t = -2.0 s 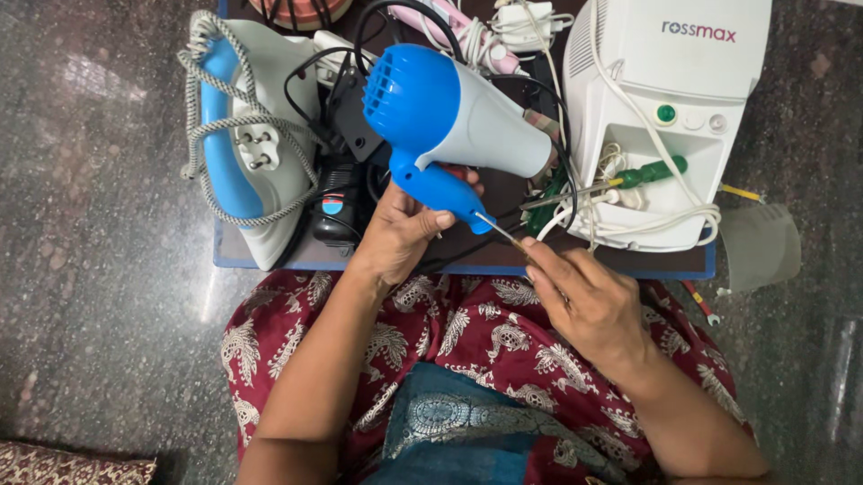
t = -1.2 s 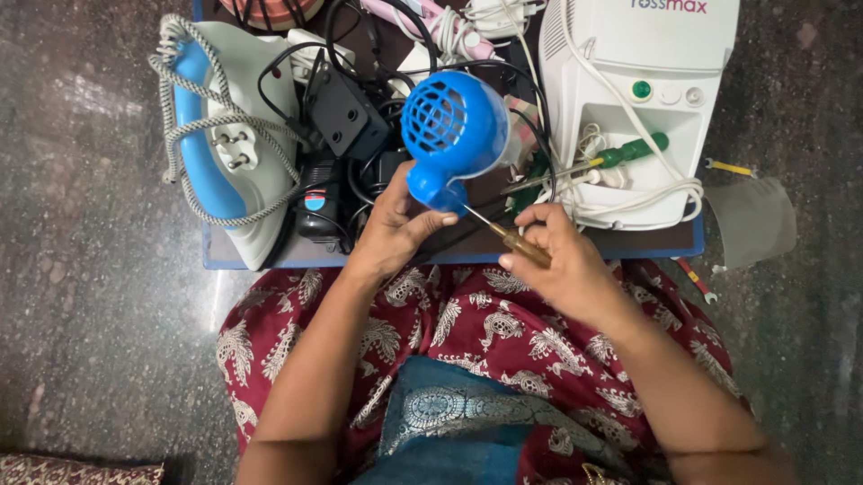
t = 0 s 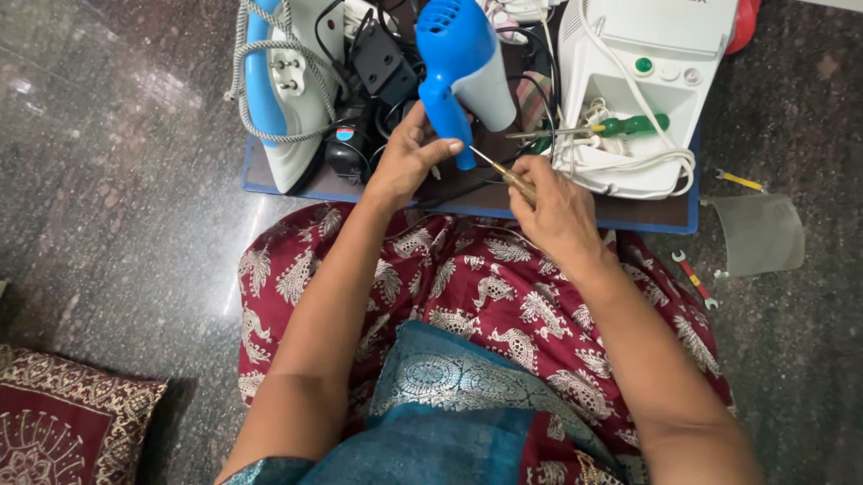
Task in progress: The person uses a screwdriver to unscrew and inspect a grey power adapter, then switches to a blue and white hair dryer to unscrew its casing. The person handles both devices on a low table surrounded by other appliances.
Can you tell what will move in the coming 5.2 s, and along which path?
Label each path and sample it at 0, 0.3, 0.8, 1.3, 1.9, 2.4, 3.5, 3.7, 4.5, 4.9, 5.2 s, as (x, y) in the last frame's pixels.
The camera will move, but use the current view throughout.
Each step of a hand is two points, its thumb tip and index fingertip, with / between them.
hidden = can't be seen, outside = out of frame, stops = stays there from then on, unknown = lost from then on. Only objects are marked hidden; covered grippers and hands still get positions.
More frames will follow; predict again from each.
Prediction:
blue and white hair dryer: (458, 70) (464, 68) (462, 74) (460, 74) (476, 82) (497, 92) (494, 94) (495, 93) (433, 63) (453, 70) (467, 80)
brown-handled screwdriver: (510, 178) (507, 175) (505, 179) (508, 193) (504, 153) (506, 163) (513, 174) (513, 174) (517, 172) (497, 166) (507, 191)
left hand: (458, 148)/(455, 104) (459, 147)/(456, 104) (452, 152)/(453, 116) (451, 152)/(453, 114) (463, 159)/(462, 120) (471, 166)/(468, 117) (469, 166)/(465, 118) (470, 167)/(467, 118) (418, 118)/(429, 101) (449, 146)/(448, 105) (451, 157)/(455, 113)
right hand: (512, 188)/(521, 163) (512, 176)/(518, 169) (504, 186)/(515, 167) (508, 197)/(513, 197) (516, 175)/(517, 136) (522, 185)/(521, 153) (517, 186)/(528, 169) (515, 185)/(528, 167) (523, 185)/(530, 156) (505, 184)/(506, 154) (519, 176)/(504, 202)

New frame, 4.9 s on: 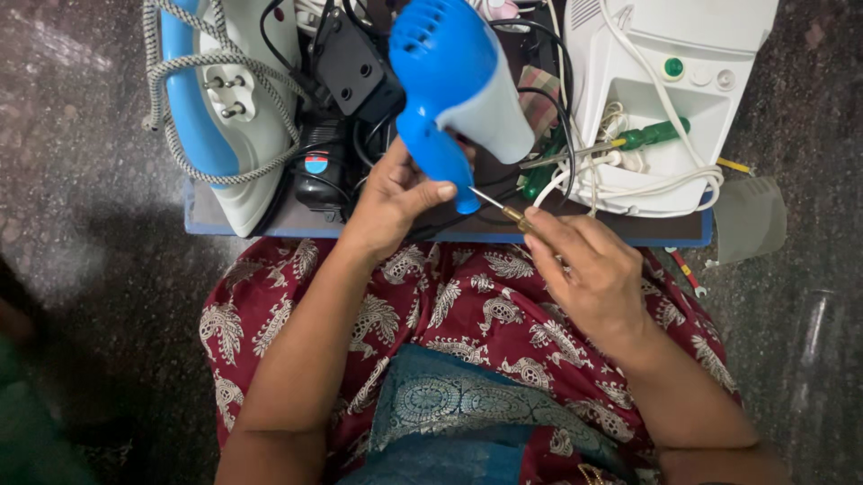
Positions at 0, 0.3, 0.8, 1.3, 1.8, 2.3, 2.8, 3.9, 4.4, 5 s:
blue and white hair dryer: (453, 92) (468, 100) (459, 105) (476, 110) (375, 85) (433, 102) (438, 119) (434, 103) (450, 92) (480, 103)
brown-handled screwdriver: (519, 220) (516, 227) (505, 232) (510, 232) (588, 189) (576, 183) (547, 183) (533, 193) (587, 161) (621, 139)
left hand: (453, 189)/(447, 133) (453, 197)/(453, 140) (450, 200)/(449, 145) (459, 204)/(456, 142) (326, 137)/(372, 130) (386, 115)/(453, 122) (398, 133)/(453, 148) (384, 126)/(427, 142) (401, 134)/(425, 155) (422, 144)/(439, 185)
right hand: (529, 239)/(532, 208) (532, 213)/(511, 237) (515, 235)/(508, 231) (519, 232)/(511, 239) (604, 193)/(580, 195) (546, 198)/(550, 182) (556, 194)/(524, 175) (543, 210)/(543, 182) (617, 152)/(582, 147) (647, 135)/(620, 126)

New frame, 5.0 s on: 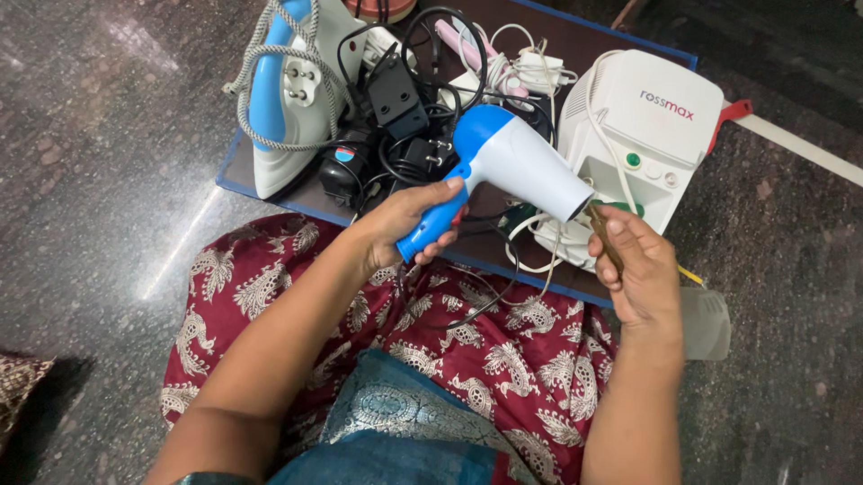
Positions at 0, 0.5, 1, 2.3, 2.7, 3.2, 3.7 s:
blue and white hair dryer: (502, 164) (473, 130) (457, 138) (439, 157) (439, 165) (438, 168) (446, 174)
brown-handled screwdriver: (597, 224) (694, 222) (490, 253) (474, 275) (471, 281) stops
left hand: (454, 180)/(456, 218) (420, 161)/(455, 181) (445, 210)/(466, 181) (435, 198)/(462, 196) (468, 234)/(455, 193) (456, 220)/(456, 199) (458, 221)/(463, 198)
right hand: (616, 222)/(598, 216) (671, 232)/(679, 222) (455, 252)/(477, 227) (452, 257)/(478, 228) (459, 258)/(483, 231) (457, 261)/(481, 231) (452, 265)/(481, 233)

